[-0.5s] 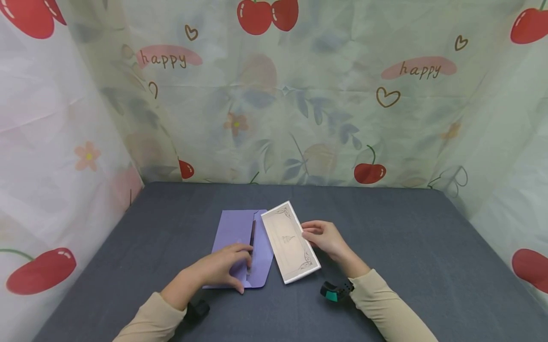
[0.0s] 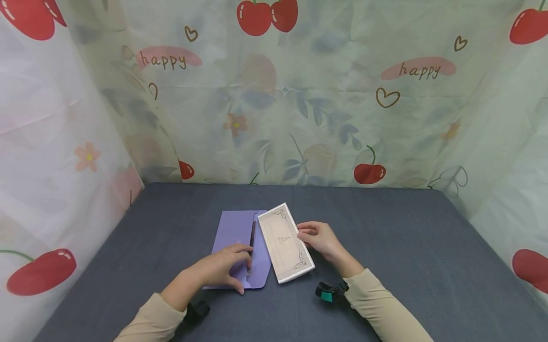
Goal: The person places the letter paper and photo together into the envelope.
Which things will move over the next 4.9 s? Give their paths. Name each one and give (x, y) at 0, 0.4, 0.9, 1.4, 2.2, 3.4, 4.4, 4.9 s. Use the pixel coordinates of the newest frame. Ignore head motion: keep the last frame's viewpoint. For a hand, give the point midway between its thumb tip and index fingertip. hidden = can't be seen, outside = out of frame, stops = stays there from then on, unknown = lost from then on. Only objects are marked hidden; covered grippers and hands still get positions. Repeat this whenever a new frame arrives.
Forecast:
cream decorated letter paper and photo stack: (286, 243) (282, 244) (278, 244) (273, 244) (266, 246) (261, 247) stops
right hand: (297, 229) (294, 229) (289, 229) (284, 230) (279, 234) (272, 234) (266, 238) (264, 238)

